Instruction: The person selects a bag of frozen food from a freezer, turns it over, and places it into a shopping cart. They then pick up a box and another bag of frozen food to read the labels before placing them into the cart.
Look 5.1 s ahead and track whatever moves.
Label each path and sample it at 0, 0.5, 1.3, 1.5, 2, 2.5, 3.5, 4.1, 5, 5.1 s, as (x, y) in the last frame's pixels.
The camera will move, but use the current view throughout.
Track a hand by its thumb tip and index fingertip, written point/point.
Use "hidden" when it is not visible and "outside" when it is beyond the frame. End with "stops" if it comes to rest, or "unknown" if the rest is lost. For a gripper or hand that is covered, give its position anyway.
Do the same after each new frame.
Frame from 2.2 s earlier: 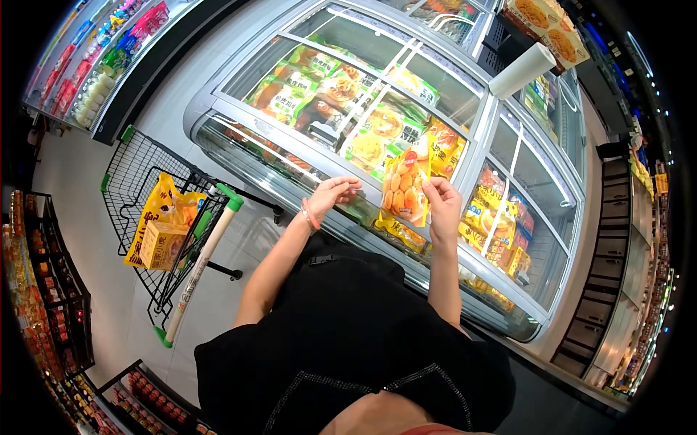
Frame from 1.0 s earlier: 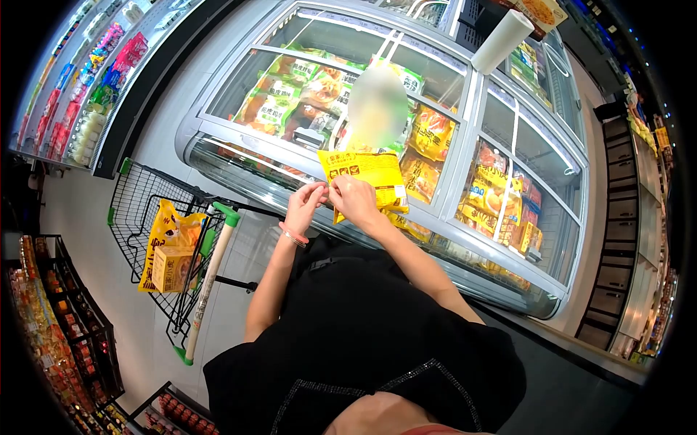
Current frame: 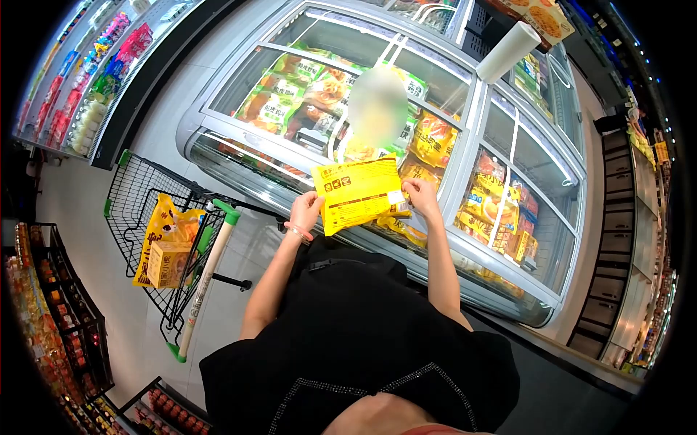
left hand: (322, 198)/(322, 202) (322, 199)/(321, 205) (317, 205)/(317, 208) (311, 203)/(314, 205) (310, 195)/(316, 197) (306, 199)/(313, 200) (307, 201)/(313, 203) stops
right hand: (405, 183)/(404, 182) (402, 180)/(401, 181) (403, 188)/(400, 188) (406, 187)/(403, 186) (430, 189)/(427, 187) (422, 189)/(419, 187) (409, 190)/(407, 188) (403, 190)/(401, 188) (399, 194)/(395, 193) (399, 194)/(395, 193)

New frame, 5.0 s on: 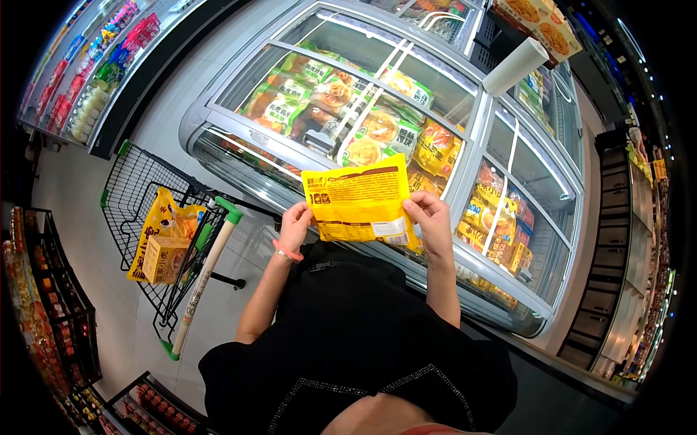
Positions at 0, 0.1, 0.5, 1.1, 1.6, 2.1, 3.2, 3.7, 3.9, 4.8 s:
right hand: (407, 203)/(403, 201) (407, 203)/(403, 202) (406, 205)/(402, 205) (405, 207)/(401, 206) (404, 205)/(401, 205) (401, 204)/(398, 204) (391, 206)/(388, 206) stops

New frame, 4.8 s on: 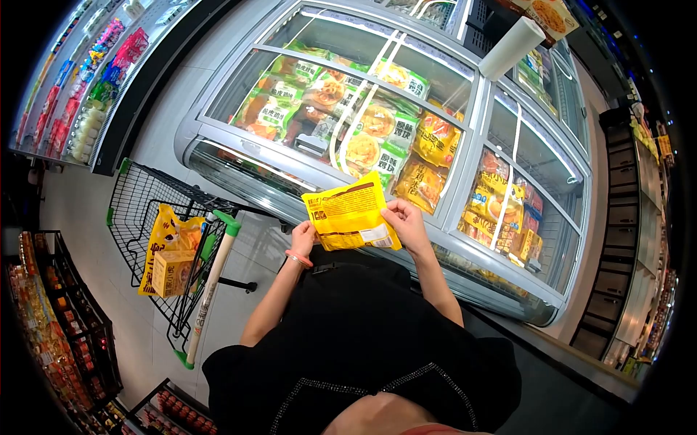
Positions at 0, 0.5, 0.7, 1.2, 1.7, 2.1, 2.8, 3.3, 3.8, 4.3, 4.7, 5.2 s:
yellow bag of frozen nuggets: (348, 214) (346, 211) (345, 212) (342, 213) (350, 202) (356, 210) (348, 216) (341, 225) (309, 232) (283, 229) (310, 233) (339, 237)
left hand: (315, 222)/(320, 227) (313, 219)/(317, 224) (311, 220)/(316, 223) (307, 221)/(312, 226) (302, 208)/(305, 211) (309, 216)/(313, 219) (302, 224)/(305, 228) (296, 233)/(299, 237) (265, 242)/(269, 244) (239, 234)/(243, 237) (265, 230)/(269, 233) (294, 236)/(297, 239)
right hand: (383, 211)/(382, 212) (379, 209)/(379, 210) (378, 208)/(378, 210) (382, 209)/(381, 210) (405, 199)/(403, 199) (410, 205)/(407, 206) (401, 208)/(398, 208) (394, 216)/(391, 218) (362, 219)/(361, 221) (337, 224)/(335, 224) (365, 238)/(361, 239) (391, 239)/(387, 241)

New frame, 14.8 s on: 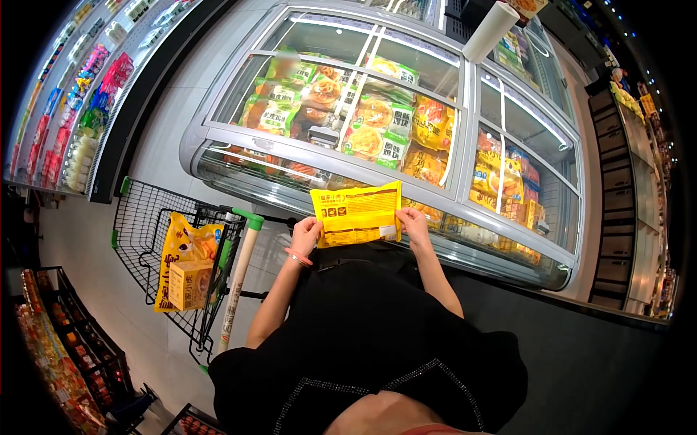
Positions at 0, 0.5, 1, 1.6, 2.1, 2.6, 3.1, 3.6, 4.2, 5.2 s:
yellow bag of frozen nuggets: (356, 214) (354, 221) (352, 223) (351, 222) (351, 221) (350, 221) (348, 223) (348, 223) (362, 208) (363, 196)
left hand: (321, 222)/(323, 227) (319, 227)/(321, 234) (318, 231)/(320, 236) (317, 230)/(319, 236) (317, 229)/(319, 235) (317, 228)/(319, 233) (314, 231)/(317, 236) (311, 229)/(314, 235) (327, 220)/(330, 220) (317, 214)/(321, 213)
right hand: (398, 210)/(396, 213) (394, 215)/(392, 219) (392, 217)/(390, 220) (391, 217)/(390, 220) (391, 217)/(390, 220) (390, 217)/(389, 220) (387, 221)/(385, 224) (388, 218)/(387, 220) (401, 197)/(396, 199) (413, 184)/(409, 184)

